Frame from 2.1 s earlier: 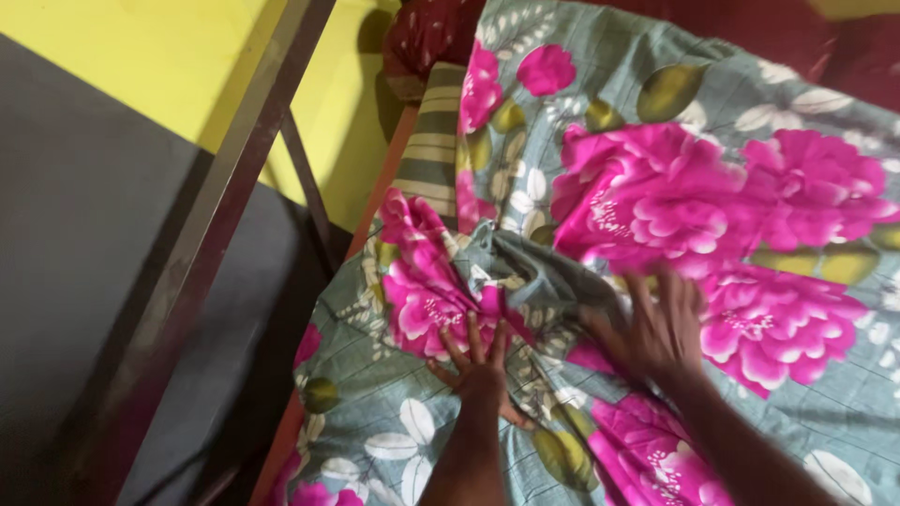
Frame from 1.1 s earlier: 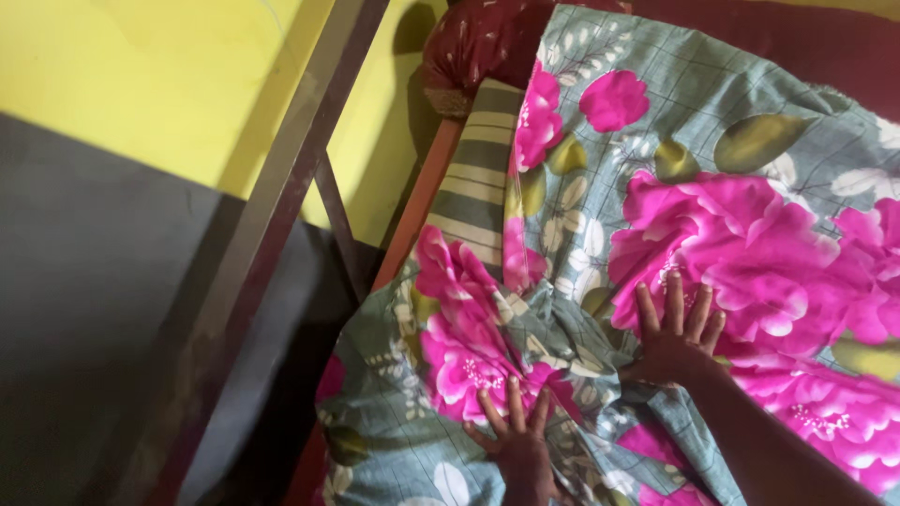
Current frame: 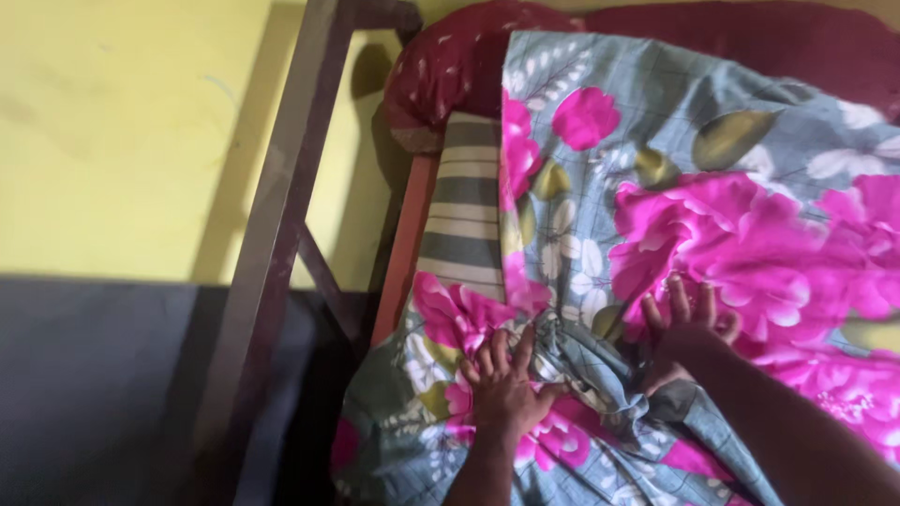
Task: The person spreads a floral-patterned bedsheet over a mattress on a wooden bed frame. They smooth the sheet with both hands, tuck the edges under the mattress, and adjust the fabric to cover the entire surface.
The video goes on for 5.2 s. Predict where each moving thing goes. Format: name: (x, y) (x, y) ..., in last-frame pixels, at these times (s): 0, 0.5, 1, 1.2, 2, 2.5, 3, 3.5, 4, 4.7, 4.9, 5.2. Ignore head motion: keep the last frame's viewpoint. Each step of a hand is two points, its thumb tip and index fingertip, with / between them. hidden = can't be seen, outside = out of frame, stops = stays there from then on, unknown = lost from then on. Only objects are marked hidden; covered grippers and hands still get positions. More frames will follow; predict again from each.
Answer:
grey-green bedsheet with pink flowers: (647, 295) (640, 295) (600, 287) (587, 296) (604, 289) (627, 274) (559, 248) (560, 229) (564, 219) (588, 216) (577, 209) (588, 198)
left hand: (570, 382)/(530, 315) (570, 341)/(530, 303) (525, 278)/(486, 278) (515, 278)/(489, 280) (379, 281)/(387, 290) (458, 305)/(438, 301) (404, 193)/(392, 208) (426, 194)/(405, 200) (429, 197)/(404, 184) (448, 165)/(444, 167) (439, 151)/(430, 154) (448, 173)/(417, 168)
right hand: (635, 397)/(634, 305) (529, 247)/(534, 198) (497, 233)/(514, 221) (445, 167)/(451, 165) (496, 174)/(517, 156) (528, 186)/(526, 181) outside (519, 43)/outside (506, 99)/(525, 35) (521, 80)/(531, 70) (510, 46)/(517, 34) (521, 44)/(526, 30)

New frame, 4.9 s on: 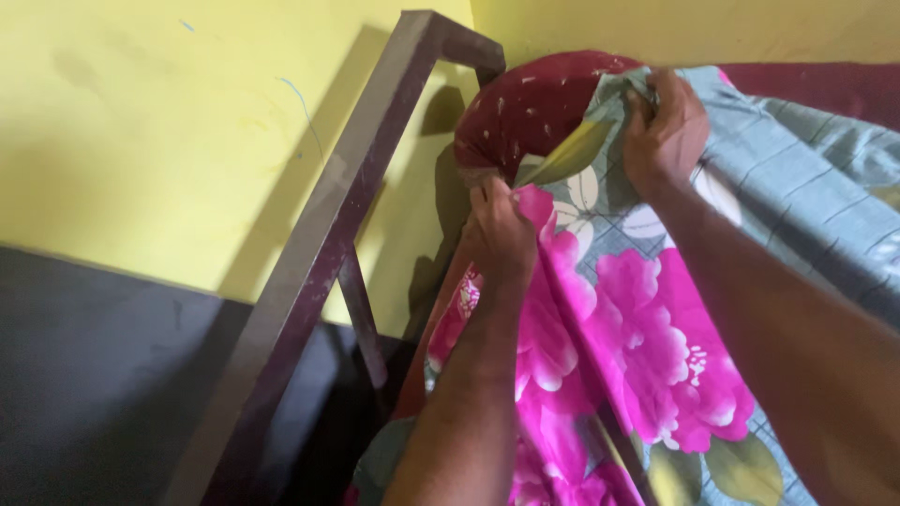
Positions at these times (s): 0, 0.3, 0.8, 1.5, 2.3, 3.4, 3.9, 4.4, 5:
grey-green bedsheet with pink flowers: (668, 302) (685, 294) (698, 292) (681, 312) (707, 314) (679, 293) (681, 276) (715, 245) (746, 215)
left hand: (515, 194)/(501, 194) (521, 222)/(484, 206) (551, 219)/(522, 183) (653, 180)/(653, 122) (570, 164)/(548, 136) (566, 99)/(544, 95) (555, 103)/(539, 108) (569, 102)/(555, 104) (574, 112)/(560, 121)
right hand: (635, 103)/(648, 93) (646, 104)/(656, 90) (783, 88)/(803, 59) (774, 170)/(804, 165) (852, 141)/outside (744, 119)/(746, 120) (705, 131)/(771, 85) (704, 115)/(748, 84) (710, 123)/(755, 88)

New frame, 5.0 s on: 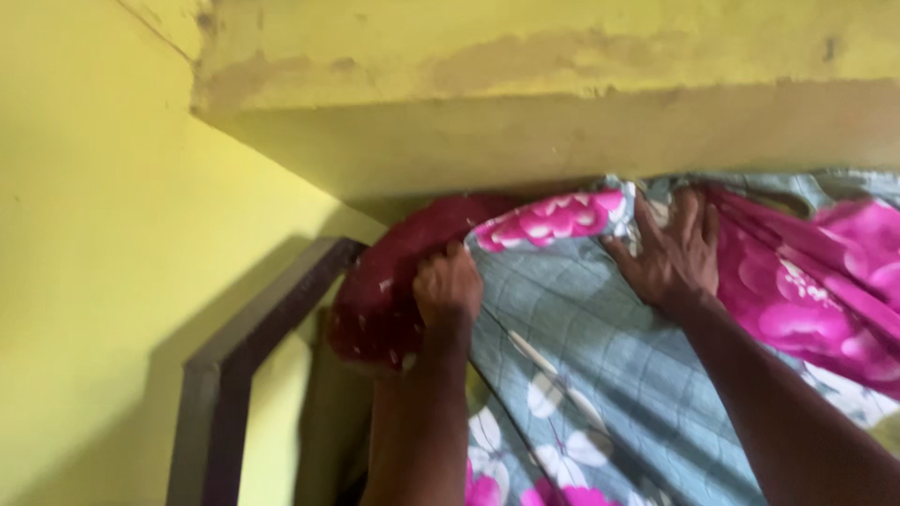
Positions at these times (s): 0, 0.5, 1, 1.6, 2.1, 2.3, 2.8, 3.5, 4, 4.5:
grey-green bedsheet with pink flowers: (675, 344) (736, 418) (780, 408) (858, 406) outside outside outside outside outside outside
left hand: (468, 257)/(457, 264) (471, 258)/(442, 240) (799, 305)/(732, 235) (762, 312)/(710, 239) (780, 328)/(716, 259) (869, 305)/(827, 241) outside outside outside outside
right hand: (606, 244)/(639, 189) (783, 210)/(784, 200) outside outside outside outside outside outside outside outside

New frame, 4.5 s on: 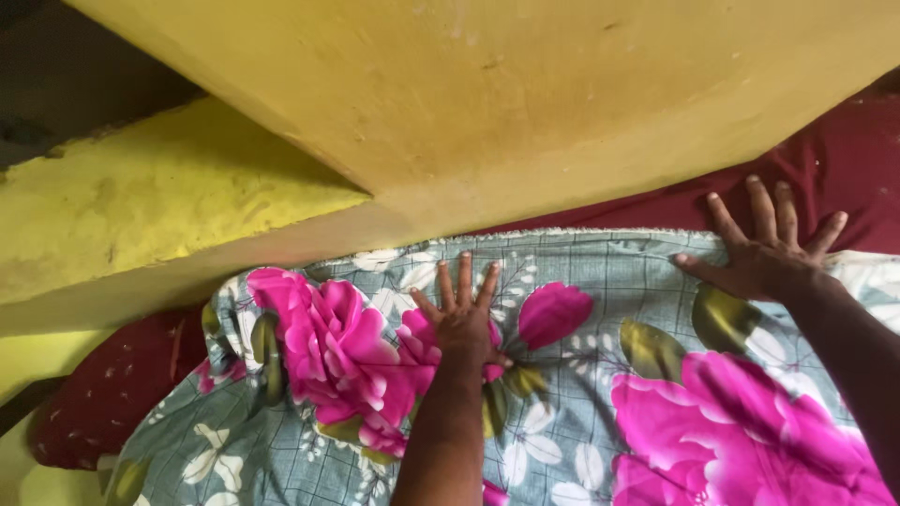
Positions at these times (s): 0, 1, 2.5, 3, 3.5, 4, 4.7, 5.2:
grey-green bedsheet with pink flowers: (548, 379) (546, 384) (742, 393) (710, 399) (669, 405) (586, 442) (663, 392) (752, 389)
left hand: (503, 361)/(489, 266) (492, 342)/(495, 265) (642, 208)/(629, 193) (631, 235)/(608, 206) (632, 277)/(592, 247) (549, 335)/(510, 300) (801, 329)/(776, 257) (828, 294)/(793, 232)
right hand: (675, 267)/(701, 191) (681, 262)/(708, 196) outside outside (782, 271)/(778, 221) (743, 273)/(754, 208) outside outside

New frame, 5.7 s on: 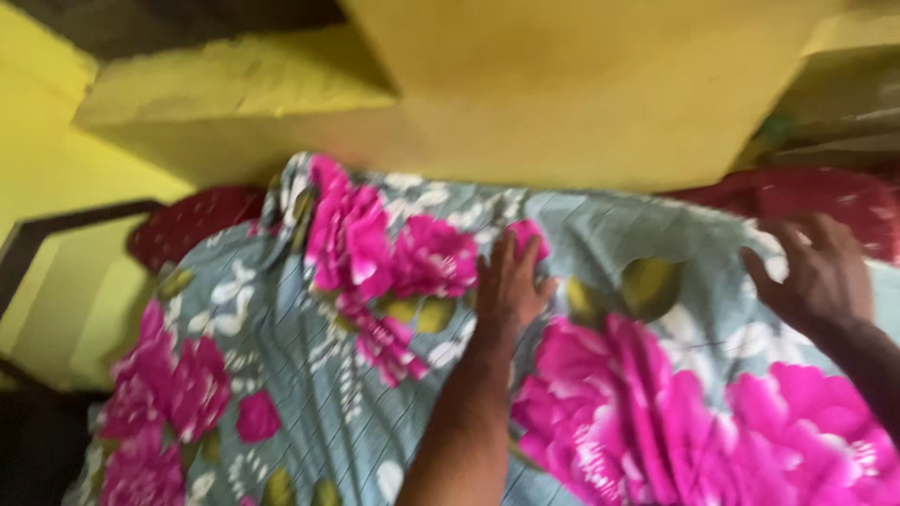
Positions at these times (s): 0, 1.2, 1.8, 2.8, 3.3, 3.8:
grey-green bedsheet with pink flowers: (471, 351) (273, 348) (292, 313) (283, 290) (276, 270) (257, 268)
left hand: (558, 283)/(532, 235) (228, 343)/(172, 325) (263, 346)/(217, 330) (266, 337)/(222, 333) (227, 261)/(219, 257) (190, 283)/(169, 277)
right hand: (745, 257)/(766, 239) (325, 336)/(308, 265) (348, 330)/(337, 270) (299, 161)/(298, 143) (180, 108)/(201, 96) (199, 129)/(218, 116)

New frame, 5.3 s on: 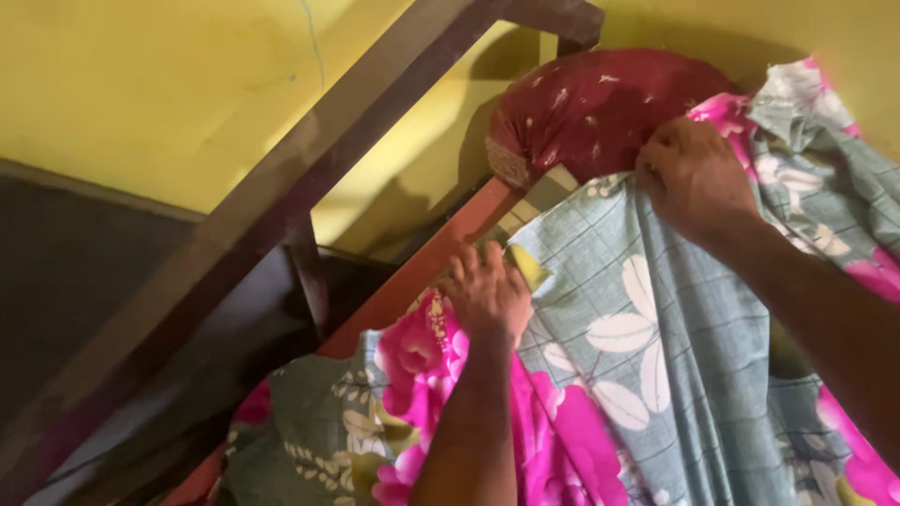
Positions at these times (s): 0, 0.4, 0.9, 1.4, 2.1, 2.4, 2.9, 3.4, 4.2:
grey-green bedsheet with pink flowers: (633, 344) (606, 330) (633, 370) (712, 429) (749, 422) (742, 429) (753, 480) (697, 475) outside
left hand: (509, 268)/(491, 257) (508, 215)/(494, 206) (504, 278)/(492, 273) (519, 335)/(506, 336) (530, 333)/(515, 327) (536, 334)/(520, 326) (517, 315)/(494, 303) (513, 368)/(485, 326) outside/(499, 468)
right hand: (640, 174)/(648, 167) (678, 109)/(685, 110) (703, 178)/(716, 159) (713, 253)/(731, 227) (714, 237)/(725, 229) (736, 223)/(762, 195) (676, 412)/(746, 392) (678, 439)/(740, 419) (715, 408)/(779, 388)

